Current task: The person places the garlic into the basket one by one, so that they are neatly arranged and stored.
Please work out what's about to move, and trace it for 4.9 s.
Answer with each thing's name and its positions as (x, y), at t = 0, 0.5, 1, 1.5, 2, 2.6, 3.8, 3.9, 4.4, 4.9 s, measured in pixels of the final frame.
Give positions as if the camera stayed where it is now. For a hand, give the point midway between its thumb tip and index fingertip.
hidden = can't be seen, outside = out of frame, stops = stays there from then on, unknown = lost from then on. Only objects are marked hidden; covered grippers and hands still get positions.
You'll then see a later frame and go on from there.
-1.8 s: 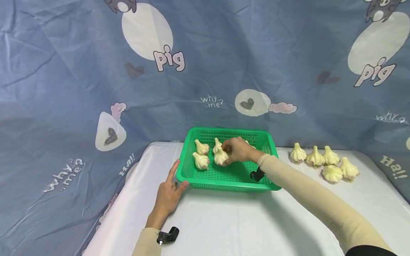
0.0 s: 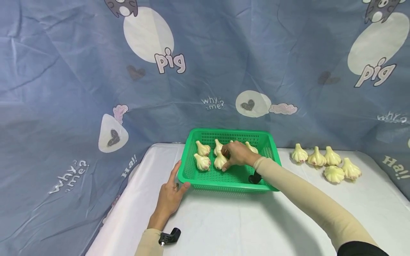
right hand: (218, 163) (217, 164) (218, 160) (247, 146) (285, 144) (329, 160) (327, 175) stops

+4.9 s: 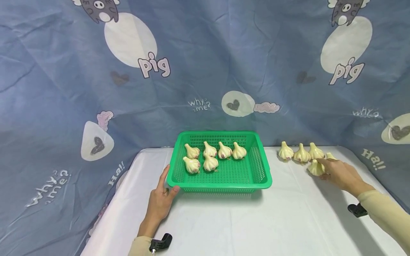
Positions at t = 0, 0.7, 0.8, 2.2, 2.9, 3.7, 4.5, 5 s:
garlic bulb: (316, 169) (305, 149) (300, 146) (246, 149) (238, 150) (229, 160) stops
right hand: (313, 170) (301, 148) (297, 147) (243, 150) (234, 152) (226, 162) stops

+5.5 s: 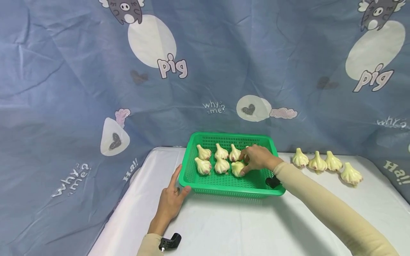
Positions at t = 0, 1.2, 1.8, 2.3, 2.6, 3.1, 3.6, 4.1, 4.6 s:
garlic bulb: (350, 175) (350, 175) (350, 175) (350, 175) (351, 173) (351, 173) (349, 172) (354, 168) (346, 158)
right hand: (236, 168) (294, 143) (347, 163) (352, 174) (347, 175) (348, 174) (346, 174) (348, 170) (339, 159)

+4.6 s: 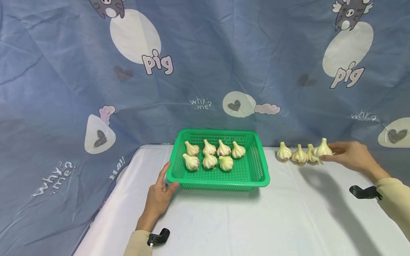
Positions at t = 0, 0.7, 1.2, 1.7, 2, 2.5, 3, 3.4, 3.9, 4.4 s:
garlic bulb: (323, 150) (291, 144) (269, 139) (251, 147) (245, 150) (241, 156) (240, 158) stops
right hand: (318, 152) (287, 145) (265, 142) (248, 149) (243, 153) (239, 158) (239, 159) stops

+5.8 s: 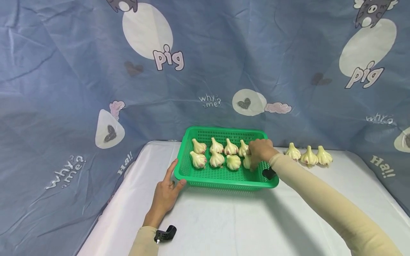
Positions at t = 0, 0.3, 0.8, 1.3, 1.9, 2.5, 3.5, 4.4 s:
right hand: (246, 165) (246, 164) (248, 148) (277, 134) (294, 145) (289, 157) stops

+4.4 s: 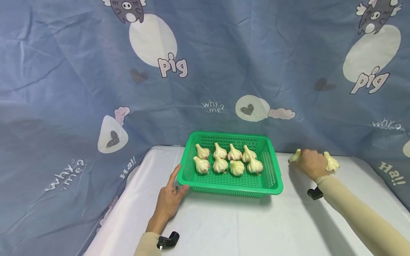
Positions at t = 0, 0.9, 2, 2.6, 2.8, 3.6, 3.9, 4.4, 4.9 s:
garlic bulb: (296, 157) (287, 146) (243, 147) (215, 163) (210, 166) (205, 176) stops
right hand: (293, 161) (283, 150) (243, 153) (214, 166) (207, 168) (203, 178) stops

